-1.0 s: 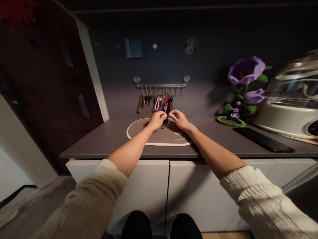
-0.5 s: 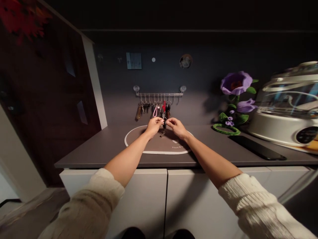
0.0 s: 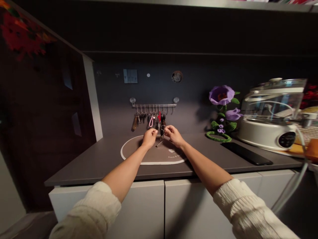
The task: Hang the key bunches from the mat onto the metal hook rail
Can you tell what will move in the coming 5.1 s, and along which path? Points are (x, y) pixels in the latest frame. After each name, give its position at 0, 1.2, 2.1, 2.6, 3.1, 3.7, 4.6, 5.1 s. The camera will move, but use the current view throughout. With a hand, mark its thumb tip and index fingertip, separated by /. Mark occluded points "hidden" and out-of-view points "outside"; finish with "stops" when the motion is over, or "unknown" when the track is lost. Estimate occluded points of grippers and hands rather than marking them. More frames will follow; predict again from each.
key bunch with black fob: (162, 131) hidden (169, 119) stops
key bunch with red tag: hidden (175, 140) (175, 140) (174, 140) (173, 140) (170, 139) (164, 138) (166, 137)
left hand: (157, 131)/(158, 133) (160, 135)/(160, 139) (160, 136)/(160, 138) (160, 137)/(162, 139) (161, 139)/(162, 139) (161, 141)/(163, 140) (162, 138)/(162, 138) (162, 136)/(162, 137)

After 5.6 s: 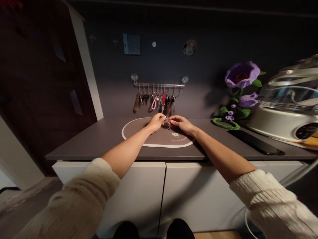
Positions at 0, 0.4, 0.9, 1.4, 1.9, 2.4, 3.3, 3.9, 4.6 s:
key bunch with red tag: (168, 122) (167, 122) (168, 119) (178, 105) (182, 98) (182, 100) (180, 99) stops
left hand: (165, 117)/(165, 119) (165, 116)/(165, 119) (166, 116)/(166, 118) (166, 122)/(166, 124) (167, 123)/(167, 125) (166, 123)/(166, 126) (159, 133)/(146, 105) (150, 127)/(139, 108) (150, 97)/(144, 95)
right hand: (170, 121)/(169, 119) (169, 120)/(170, 119) (170, 118)/(171, 119) (178, 100)/(179, 102) (183, 93)/(182, 93) (183, 98)/(182, 97) (171, 128)/(179, 107) (171, 126)/(176, 109) (171, 98)/(178, 96)

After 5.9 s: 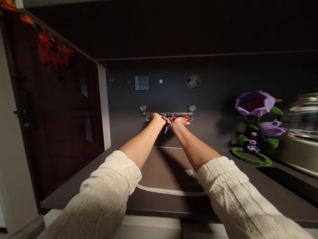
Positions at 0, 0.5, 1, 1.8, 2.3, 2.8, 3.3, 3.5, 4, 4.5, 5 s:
key bunch with tan strap: hidden hidden (150, 154) (133, 164) stops
key bunch with pink loop: (168, 124) (169, 121) (157, 163) stops
key bunch with red strap: (173, 123) (175, 120) (165, 167) stops
key bunch with brown leather fob: hidden hidden (173, 163) (178, 170) (178, 170) hidden hidden hidden hidden hidden hidden
key bunch with black fob: hidden hidden (177, 155) (186, 161) (188, 163) stops
key bunch with red tag: (185, 117) (185, 112) (179, 144) (193, 160) (197, 162) stops

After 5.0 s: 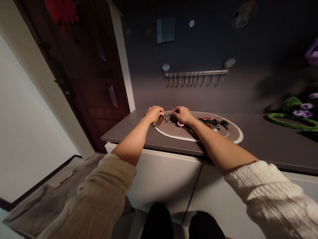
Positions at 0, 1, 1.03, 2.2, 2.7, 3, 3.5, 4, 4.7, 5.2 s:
key bunch with tan strap: (160, 121) (163, 116) (163, 116) (168, 109) (168, 93) (166, 91) (166, 94) stops
left hand: (163, 113)/(164, 114) (166, 106)/(167, 107) (166, 105)/(167, 106) (166, 99)/(167, 101) (161, 99)/(163, 103) (161, 100)/(163, 102) (158, 99)/(161, 102) (157, 101)/(160, 103) (160, 109)/(160, 110) (163, 115)/(163, 116)
right hand: (173, 113)/(172, 113) (171, 110)/(169, 111) (171, 110)/(169, 111) (174, 97)/(176, 99) (176, 84)/(175, 83) (173, 82)/(173, 82) (173, 84)/(173, 84) (172, 89)/(172, 88) (170, 106)/(169, 105) (173, 113)/(171, 113)

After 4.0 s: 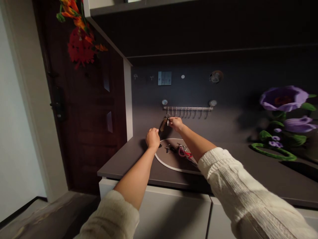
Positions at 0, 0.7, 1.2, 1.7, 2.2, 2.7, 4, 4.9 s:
small black-headed key bunch: hidden hidden hidden hidden (166, 144) (168, 142) (174, 134) (172, 119)
left hand: (157, 130)/(158, 132) (159, 138)/(159, 138) (162, 144)/(161, 144) (162, 141)/(163, 143) (164, 137)/(166, 139) stops
right hand: (169, 120)/(169, 119) (169, 135)/(168, 134) (171, 142)/(169, 142) (171, 143)/(168, 143) (170, 143)/(168, 143) (169, 138)/(168, 139) (174, 130)/(175, 132) (173, 113)/(173, 114)

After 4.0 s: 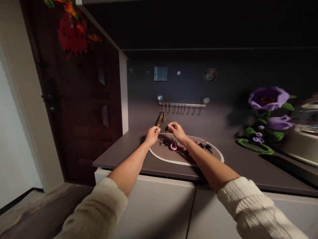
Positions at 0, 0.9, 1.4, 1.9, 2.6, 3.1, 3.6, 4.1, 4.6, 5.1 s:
small black-headed key bunch: (166, 129) (166, 114) stops
small silver key bunch: (161, 142) (161, 142) (161, 142) (161, 142) (161, 142) (161, 142) (161, 140) (163, 136) (163, 135) (166, 133)
left hand: (159, 130)/(161, 131) (160, 130)/(161, 133) (160, 130)/(160, 133) (159, 131)/(161, 132) (161, 137)/(163, 137) (161, 138)/(162, 139) (162, 135)/(162, 137) (163, 131)/(163, 133) (163, 131)/(164, 132) (165, 131)/(165, 131)
right hand: (168, 125)/(169, 126) (168, 109)/(168, 109) (168, 112)/(167, 112) (169, 116)/(170, 116) (168, 136)/(167, 136) (167, 137)/(166, 137) (167, 138)/(166, 138) (165, 136)/(164, 136) (165, 134)/(165, 135) (167, 132)/(167, 132)

